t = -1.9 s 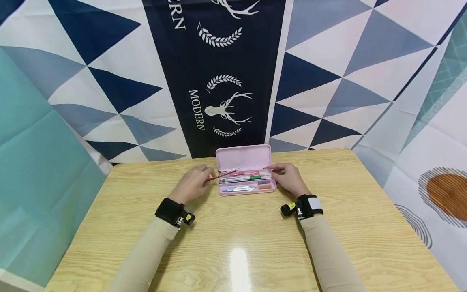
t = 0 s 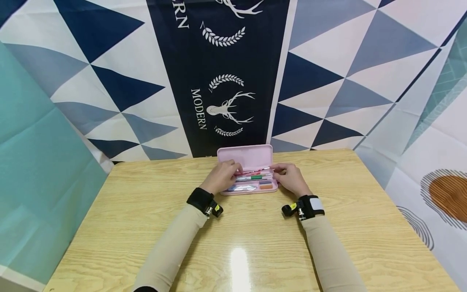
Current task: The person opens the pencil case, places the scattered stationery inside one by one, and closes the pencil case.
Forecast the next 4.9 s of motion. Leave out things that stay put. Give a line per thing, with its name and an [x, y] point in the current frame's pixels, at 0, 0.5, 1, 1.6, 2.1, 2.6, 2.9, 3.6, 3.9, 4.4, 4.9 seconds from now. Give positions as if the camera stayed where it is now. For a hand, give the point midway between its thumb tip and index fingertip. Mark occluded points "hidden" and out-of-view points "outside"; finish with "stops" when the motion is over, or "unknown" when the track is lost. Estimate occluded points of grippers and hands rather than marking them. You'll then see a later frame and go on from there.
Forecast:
left hand: [246, 174] [247, 174] [247, 175] [247, 175] [247, 173] [238, 173] [228, 173] [224, 179] [229, 183] stops
right hand: [279, 170] [279, 171] [278, 171] [278, 170] [278, 170] [278, 170] [278, 170] [278, 171] [278, 170] [278, 170] [285, 154]

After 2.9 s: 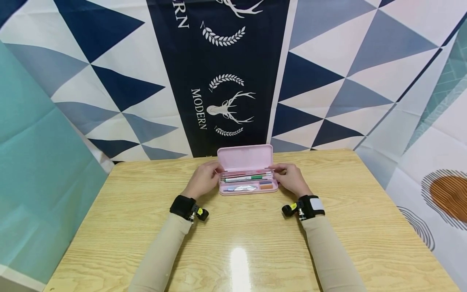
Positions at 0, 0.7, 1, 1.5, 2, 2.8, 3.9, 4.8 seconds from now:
left hand: [228, 173] [225, 178] [229, 183] stops
right hand: [278, 170] [279, 171] [278, 170] [278, 171] [285, 154] [265, 142] [256, 167] [255, 186]

